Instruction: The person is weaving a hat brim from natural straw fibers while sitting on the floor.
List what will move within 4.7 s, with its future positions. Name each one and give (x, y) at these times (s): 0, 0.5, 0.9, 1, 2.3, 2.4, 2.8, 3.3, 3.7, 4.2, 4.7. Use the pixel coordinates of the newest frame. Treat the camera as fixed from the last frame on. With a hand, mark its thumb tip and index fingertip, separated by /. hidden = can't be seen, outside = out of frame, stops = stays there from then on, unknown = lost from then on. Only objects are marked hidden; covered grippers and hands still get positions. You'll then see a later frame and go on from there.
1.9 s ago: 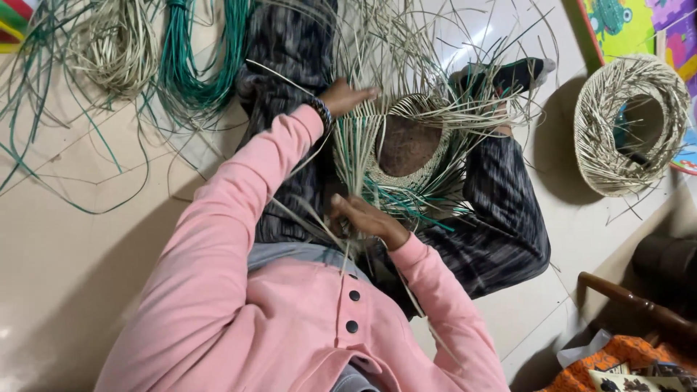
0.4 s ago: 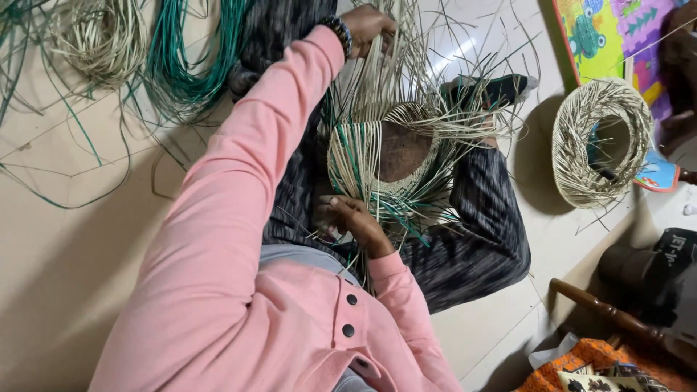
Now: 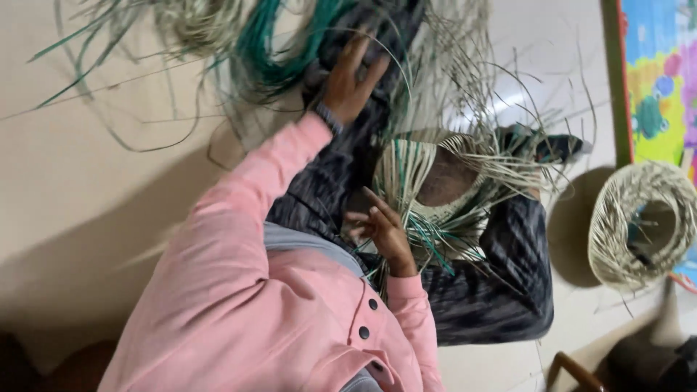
bundle of natural straw: (202, 22) (202, 22) outside outside (231, 23) (233, 23) (238, 20) (239, 20) (235, 18) (234, 16) (244, 19)
left hand: (385, 67)/(380, 37) (329, 155)/(311, 108) (213, 35)/(216, 30) (199, 18)/(202, 17) (236, 53)/(238, 62) (237, 53)/(239, 60) (236, 50)/(236, 55) (249, 54)/(244, 70) (247, 52)/(238, 69) (249, 51)/(234, 70) (255, 46)/(253, 60)
right hand: (374, 210)/(365, 190) (307, 201)/(280, 196) (309, 193)/(299, 182) (311, 192)/(300, 181) (276, 83)/(264, 68) (275, 81)/(262, 67) (279, 81)/(265, 67) (271, 83)/(257, 74) (271, 81)/(259, 71) (278, 76)/(269, 72) (273, 81)/(266, 75)

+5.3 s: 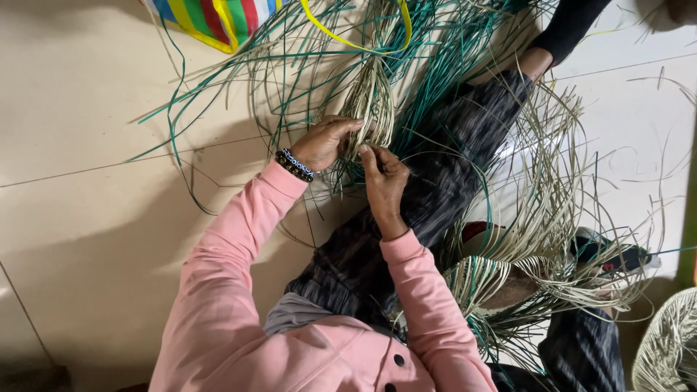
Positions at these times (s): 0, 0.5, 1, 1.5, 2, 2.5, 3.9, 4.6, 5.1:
bundle of natural straw: (370, 102) (373, 104) (379, 106) (374, 104) (374, 103) (374, 104) (369, 102) (329, 72) (333, 76)
long straw strand: hidden hidden hidden hidden hidden hidden hidden (382, 204) (404, 343)
left hand: (357, 122)/(360, 127) (367, 119)/(348, 132) (365, 125)/(359, 141) (369, 128)/(364, 136) (373, 127)/(358, 137) (370, 127)/(358, 140) (358, 121)/(362, 133) (342, 118)/(332, 105) (328, 109)/(324, 88)
right hand: (368, 147)/(366, 141) (372, 146)/(370, 151) (375, 149)/(374, 153) (367, 147)/(376, 143) (364, 149)/(368, 150) (370, 148)/(374, 150) (365, 142)/(361, 138) (395, 241)/(393, 242) outside

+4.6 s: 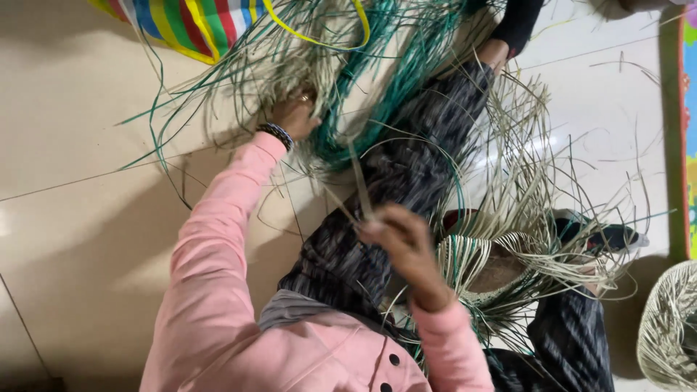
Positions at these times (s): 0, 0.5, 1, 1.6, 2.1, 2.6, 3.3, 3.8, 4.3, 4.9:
long straw strand: (357, 191) (410, 336) (516, 310) (566, 352) (519, 326) (470, 304) (507, 316) (512, 341) (480, 277) (527, 290)
left hand: (320, 122)/(310, 111) (305, 115)/(299, 96) (459, 266)/(470, 264) (567, 351)/(561, 346) (514, 323)/(510, 326) (467, 312)/(464, 321) (422, 308)/(427, 313) (374, 270)/(373, 273) (442, 248)/(437, 248) (488, 259)/(500, 258)
right hand: (374, 225)/(372, 225) (660, 382)/(683, 391) (579, 339)/(587, 337) (568, 359)/(575, 360) (528, 325)/(535, 330) (504, 292)/(510, 293) (602, 328)/(599, 333) outside outside (515, 282)/(515, 282)

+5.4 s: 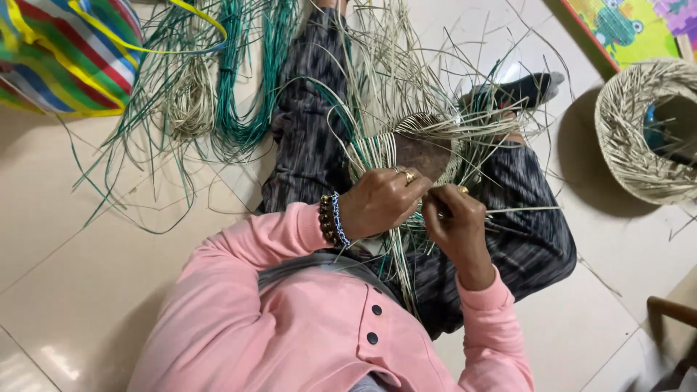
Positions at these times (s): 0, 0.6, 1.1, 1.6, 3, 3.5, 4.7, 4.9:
long straw strand: (436, 198) (403, 201) (368, 184) (367, 167) (317, 172) (320, 174) (307, 202) (306, 202)
left hand: (412, 189)/(419, 182) (359, 140)/(364, 133) (272, 79)/(273, 78) (260, 91)/(262, 98) (316, 171)/(317, 170) (312, 157)/(311, 154) (249, 129)/(247, 129) (237, 126)/(235, 127)
right hand: (426, 190)/(427, 199) (436, 231)/(430, 227) (436, 245)/(433, 238) (451, 218)/(447, 212) (323, 173)/(319, 183) (324, 174)/(323, 193) (345, 250)/(353, 260) (363, 266)/(372, 276)

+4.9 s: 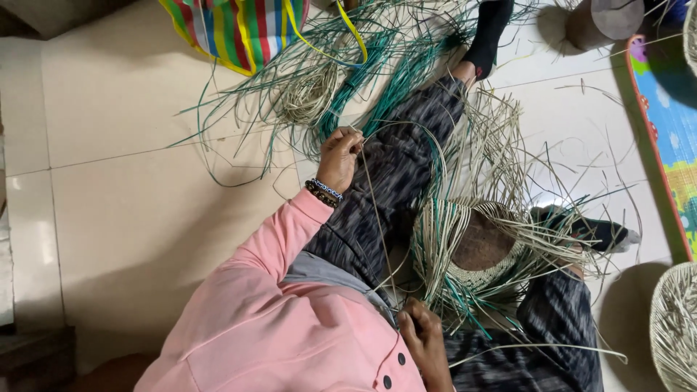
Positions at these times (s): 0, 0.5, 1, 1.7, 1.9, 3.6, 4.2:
long straw strand: (380, 229) (383, 239) (468, 333) (434, 283) (427, 278) (361, 251) (416, 233)
left hand: (357, 136)/(356, 136) (338, 112)/(335, 112) (341, 99)/(346, 83) (426, 285)/(434, 281) (427, 252)/(434, 250) (255, 85)/(251, 81) (406, 231)/(406, 234)
right hand: (400, 313)/(402, 326) (425, 361)/(425, 370) (449, 349)/(443, 362) (427, 290)/(422, 290) (428, 293)/(423, 292) (433, 342)/(428, 348) (421, 243)/(422, 235)

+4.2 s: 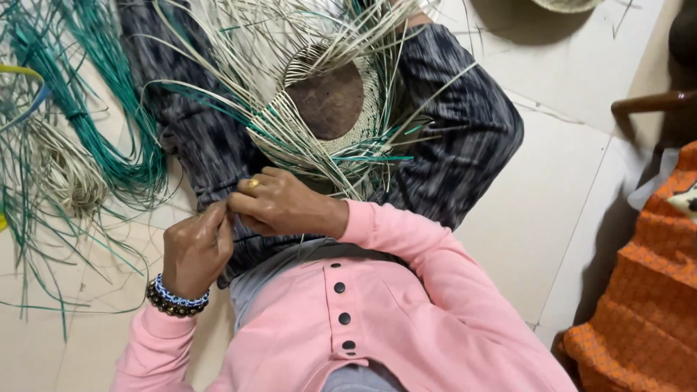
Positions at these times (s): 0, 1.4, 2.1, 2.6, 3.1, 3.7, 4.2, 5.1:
long straw strand: (229, 205) (212, 153) (282, 105) (287, 122) (287, 116) (336, 66) (269, 97) (266, 108)
right hand: (239, 208)/(231, 202) (422, 6)/(421, 8) (295, 108)/(285, 101) (313, 109)/(295, 99) (312, 110)/(308, 103) outside/(429, 17) (309, 44)/(308, 56) (288, 88)/(279, 81)

